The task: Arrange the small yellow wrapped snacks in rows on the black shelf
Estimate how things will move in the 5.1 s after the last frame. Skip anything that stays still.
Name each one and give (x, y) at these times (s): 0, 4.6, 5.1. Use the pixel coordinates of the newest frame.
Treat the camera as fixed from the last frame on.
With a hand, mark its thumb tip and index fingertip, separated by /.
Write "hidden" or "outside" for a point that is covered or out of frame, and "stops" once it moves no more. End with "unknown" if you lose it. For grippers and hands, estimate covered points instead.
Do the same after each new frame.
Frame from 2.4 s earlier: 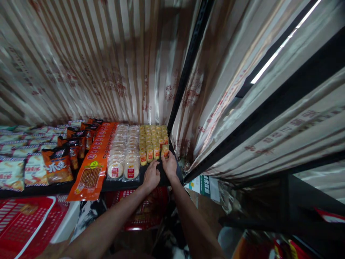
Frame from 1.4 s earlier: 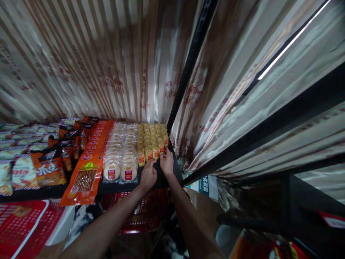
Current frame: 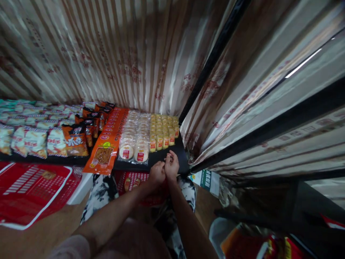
left hand: (162, 169)/(167, 169) (152, 182)/(150, 180) (155, 186)/(156, 180)
right hand: (169, 156)/(169, 151) (147, 184)/(147, 183) (154, 193)/(155, 183)

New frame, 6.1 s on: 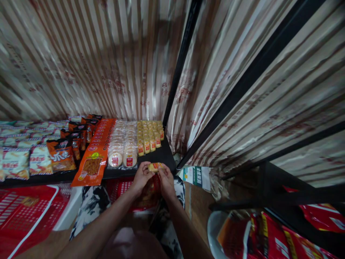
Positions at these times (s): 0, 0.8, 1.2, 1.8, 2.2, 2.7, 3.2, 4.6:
small yellow wrapped snack: (156, 167) (158, 160) (164, 154) (167, 144) (166, 139) (164, 138) stops
left hand: (155, 173)/(150, 164) (157, 167)/(156, 163) (157, 165)/(160, 158) (162, 154)/(164, 148) (161, 155)/(162, 147) (160, 156)/(161, 148) (161, 155)/(161, 148) (161, 160)/(162, 155)
right hand: (160, 167)/(161, 164) (159, 162)/(163, 157) (163, 158)/(167, 153) (166, 147)/(170, 142) (165, 143)/(169, 137) (165, 141)/(167, 137) (164, 145)/(164, 140) (165, 152)/(163, 148)

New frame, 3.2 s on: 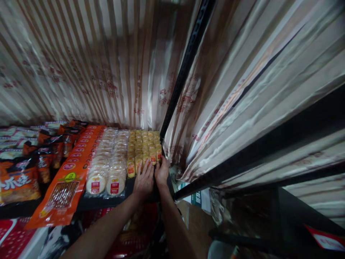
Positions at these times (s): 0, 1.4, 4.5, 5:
left hand: (154, 177)/(155, 167) (154, 185)/(156, 177) (126, 217)/(127, 216) (124, 227)/(122, 229)
right hand: (159, 163)/(160, 156) (160, 175)/(157, 168) (129, 218)/(130, 214) (131, 229)/(135, 217)

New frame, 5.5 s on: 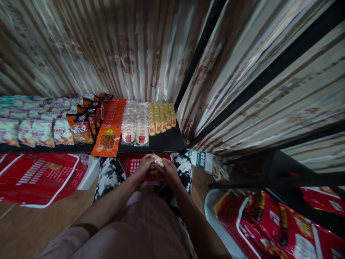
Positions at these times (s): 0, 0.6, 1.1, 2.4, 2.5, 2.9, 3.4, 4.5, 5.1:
small yellow wrapped snack: (158, 160) (161, 155) (163, 152) (164, 145) (166, 145) (166, 141) (160, 136) (154, 132) (154, 133)
left hand: (155, 159)/(155, 157) (157, 156)/(157, 153) (160, 154)/(158, 152) (163, 149)/(160, 144) (164, 150)/(161, 145) (161, 152)/(163, 146) (156, 149)/(156, 141) (155, 142)/(157, 139) (155, 143)/(157, 139)

